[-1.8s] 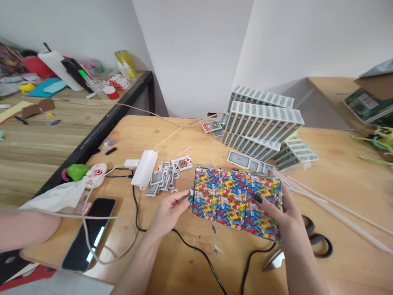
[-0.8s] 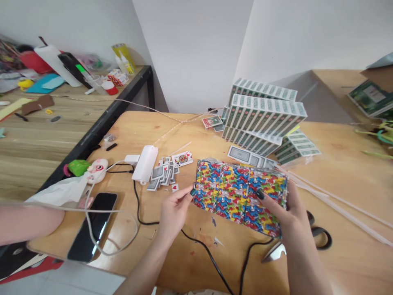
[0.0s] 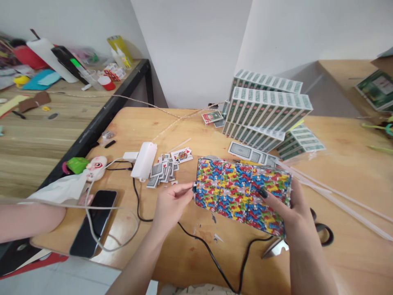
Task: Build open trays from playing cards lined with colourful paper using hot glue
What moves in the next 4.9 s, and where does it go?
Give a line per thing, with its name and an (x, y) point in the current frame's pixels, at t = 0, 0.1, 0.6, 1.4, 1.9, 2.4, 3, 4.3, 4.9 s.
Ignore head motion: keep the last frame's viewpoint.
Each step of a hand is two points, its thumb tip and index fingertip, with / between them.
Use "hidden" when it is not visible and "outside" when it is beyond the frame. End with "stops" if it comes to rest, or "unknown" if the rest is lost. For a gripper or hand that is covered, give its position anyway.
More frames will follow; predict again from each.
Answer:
left hand: (195, 191)/(196, 183) (195, 190)/(196, 183) (192, 193)/(197, 186) (196, 190)/(200, 186) (198, 186)/(198, 190) (200, 181)/(201, 182) (198, 191)/(200, 178) (197, 194)/(200, 184) (191, 192)/(194, 191)
right hand: (264, 190)/(277, 169) (263, 191)/(277, 169) (265, 195)/(284, 170) (266, 194)/(283, 169) (267, 191)/(282, 170) (268, 189)/(284, 170) (268, 190)/(285, 171) (269, 189)/(279, 175) (262, 191)/(271, 177)

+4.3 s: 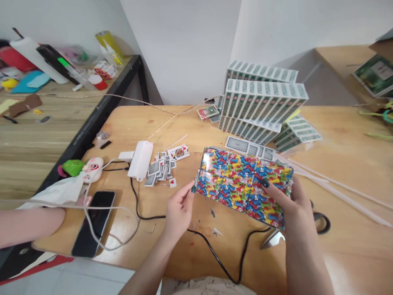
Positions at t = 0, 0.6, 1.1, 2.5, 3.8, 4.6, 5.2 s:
playing-card tray covered in colourful paper: (243, 185) (234, 189) (207, 191) (213, 209) (217, 207) (218, 205) (216, 210)
left hand: (193, 191)/(196, 181) (188, 189)/(190, 188) (187, 156)/(192, 154) (205, 157)/(209, 156) (207, 174)/(209, 157) (206, 173)/(206, 161) (207, 172)/(208, 165)
right hand: (264, 182)/(275, 167) (257, 184)/(266, 170) (223, 215)/(233, 225) (215, 157)/(212, 164) (204, 156)/(201, 160) (216, 157)/(213, 162) (215, 167)/(212, 166)

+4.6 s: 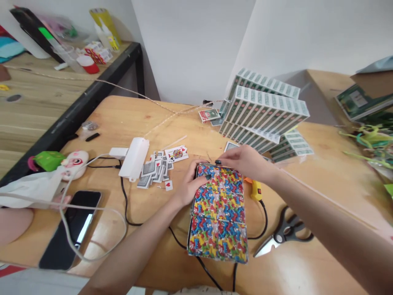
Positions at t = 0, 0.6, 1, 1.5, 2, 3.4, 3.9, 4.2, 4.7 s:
playing-card tray covered in colourful paper: (218, 212) (216, 217) (217, 218) (218, 220) (219, 218) (223, 219) (225, 217) stops
yellow hot glue gun: (255, 187) (255, 187) (255, 187) (255, 187) (253, 171) (237, 159) stops
left hand: (207, 178)/(207, 165) (208, 177)/(209, 169) (208, 174)/(209, 171) (208, 174)/(211, 171) (203, 177)/(208, 172) (208, 181)/(209, 163) (208, 181)/(198, 155) stops
right hand: (219, 163)/(215, 167) (218, 173)/(214, 171) (220, 174)/(219, 177) (231, 169)/(230, 173) (245, 181)/(258, 183) (240, 171)/(239, 152) (241, 171)/(234, 154) (242, 172)/(235, 154) (244, 172)/(236, 154)

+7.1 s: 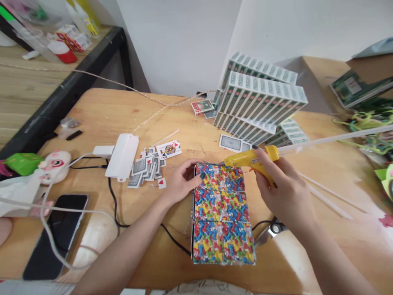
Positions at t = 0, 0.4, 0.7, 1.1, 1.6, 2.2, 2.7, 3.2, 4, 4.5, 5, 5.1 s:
yellow hot glue gun: (255, 159) (258, 161) (266, 167) (262, 171) (263, 167) stops
right hand: (262, 173)/(254, 152) (265, 175)/(259, 154) (261, 172)/(281, 159) (246, 171)/(248, 158) (215, 173)/(215, 166) (215, 171)/(214, 167) (214, 171)/(215, 167) (215, 171)/(216, 170) stops

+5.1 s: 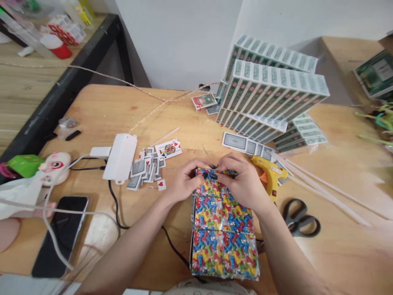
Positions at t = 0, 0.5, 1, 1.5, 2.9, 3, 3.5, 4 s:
right hand: (218, 174)/(218, 177) (217, 173)/(219, 177) (217, 174)/(219, 177) (217, 175)/(220, 177) (217, 175)/(220, 175) (217, 175)/(219, 173) (219, 175)/(218, 163) (221, 185)/(214, 167)

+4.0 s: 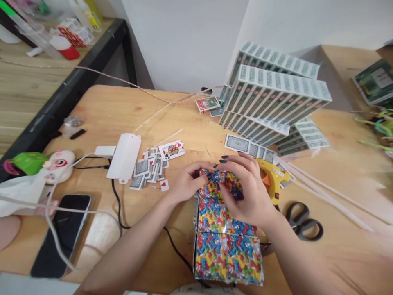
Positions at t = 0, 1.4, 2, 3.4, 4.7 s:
right hand: (226, 186)/(220, 167) (225, 185)/(207, 169) (220, 185)/(212, 160) (218, 182)/(211, 152) (219, 180)/(205, 154)

